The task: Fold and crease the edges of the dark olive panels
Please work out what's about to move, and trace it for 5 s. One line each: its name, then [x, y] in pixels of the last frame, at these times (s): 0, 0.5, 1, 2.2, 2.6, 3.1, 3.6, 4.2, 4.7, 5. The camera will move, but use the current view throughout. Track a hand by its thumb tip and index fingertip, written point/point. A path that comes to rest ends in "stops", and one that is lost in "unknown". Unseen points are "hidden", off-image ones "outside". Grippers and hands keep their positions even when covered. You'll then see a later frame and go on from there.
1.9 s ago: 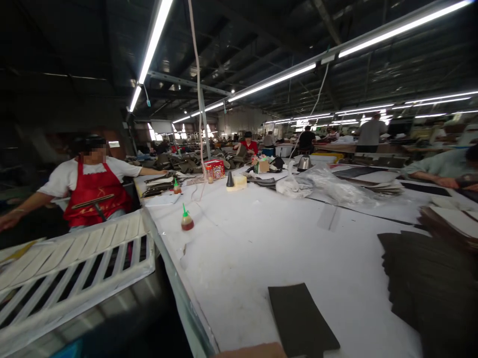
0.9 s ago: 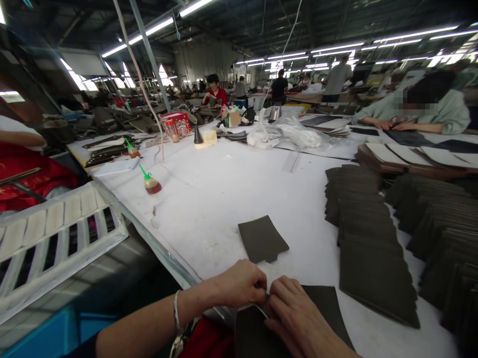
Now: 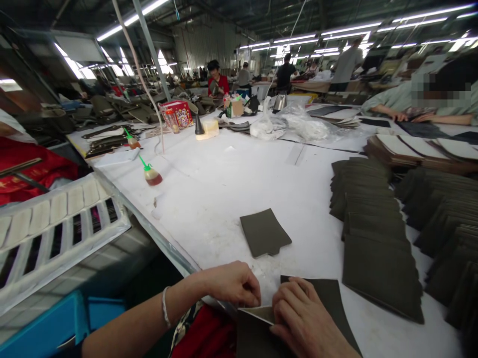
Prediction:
dark olive panel with tab: [264, 233] [264, 233] [264, 233] [264, 233] [264, 233] [264, 233] [264, 233] [264, 233] [264, 237] [267, 280]
dark olive panel: [258, 336] [254, 332] [263, 330] [267, 338] [272, 341] [276, 344] [281, 339] [314, 302] [323, 302] [323, 302]
left hand: [253, 306]/[258, 312] [251, 296]/[258, 304] [254, 316]/[256, 313] [271, 313]/[266, 319] [273, 312]/[264, 323] [275, 312]/[262, 325] [282, 310]/[281, 314] [250, 238]/[247, 247] [254, 224]/[247, 224] [251, 265]/[244, 262]
right hand: [267, 317]/[277, 323] [271, 335]/[278, 343] [279, 311]/[279, 319] [278, 307]/[280, 320] [284, 313]/[283, 319] [282, 313]/[285, 329] [298, 307]/[304, 329] [340, 288]/[352, 312] unknown

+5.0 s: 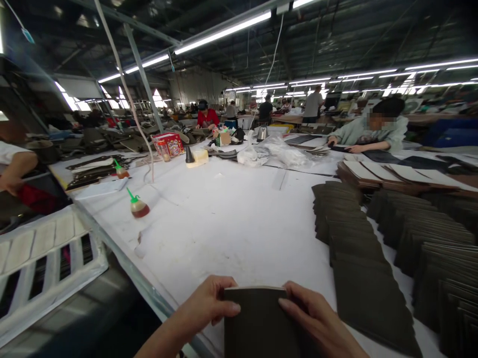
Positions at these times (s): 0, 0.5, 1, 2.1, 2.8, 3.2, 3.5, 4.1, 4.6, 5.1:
dark olive panel with tab: [258, 324] outside outside outside outside outside outside outside outside outside
left hand: [241, 307]/[234, 303] [244, 329]/[246, 337] [246, 334]/[246, 342] [231, 345]/[237, 354] outside outside outside outside outside outside
right hand: [281, 296]/[283, 305] [276, 330]/[276, 335] [260, 341]/[255, 342] outside outside outside [260, 357]/outside outside outside outside

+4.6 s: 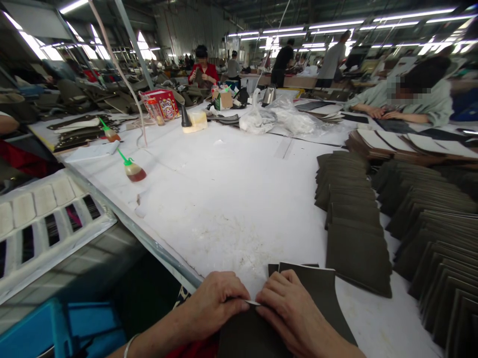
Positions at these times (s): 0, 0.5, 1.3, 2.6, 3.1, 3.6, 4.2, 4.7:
dark olive panel with tab: [249, 335] [254, 335] [257, 335] [315, 322] [314, 327] [307, 315] [295, 322] [290, 322]
dark olive panel: [318, 296] [318, 296] [318, 296] [327, 287] [330, 295] [324, 282] [302, 278] [302, 278]
dark olive panel: [274, 270] [274, 270] [274, 270] [330, 279] [338, 290] [328, 277] [304, 267] [304, 267]
left hand: [252, 305]/[254, 314] [248, 307]/[252, 310] [245, 308]/[248, 311] [296, 296]/[291, 289] [308, 292]/[294, 276] [300, 280]/[294, 273] [307, 292]/[313, 304] [295, 292]/[304, 299]
right hand: [261, 305]/[261, 315] [280, 305]/[290, 326] [278, 303]/[289, 327] [343, 305]/[343, 283] [346, 310]/[337, 311] [342, 303]/[346, 297] [314, 299]/[314, 295] [309, 299]/[305, 296]

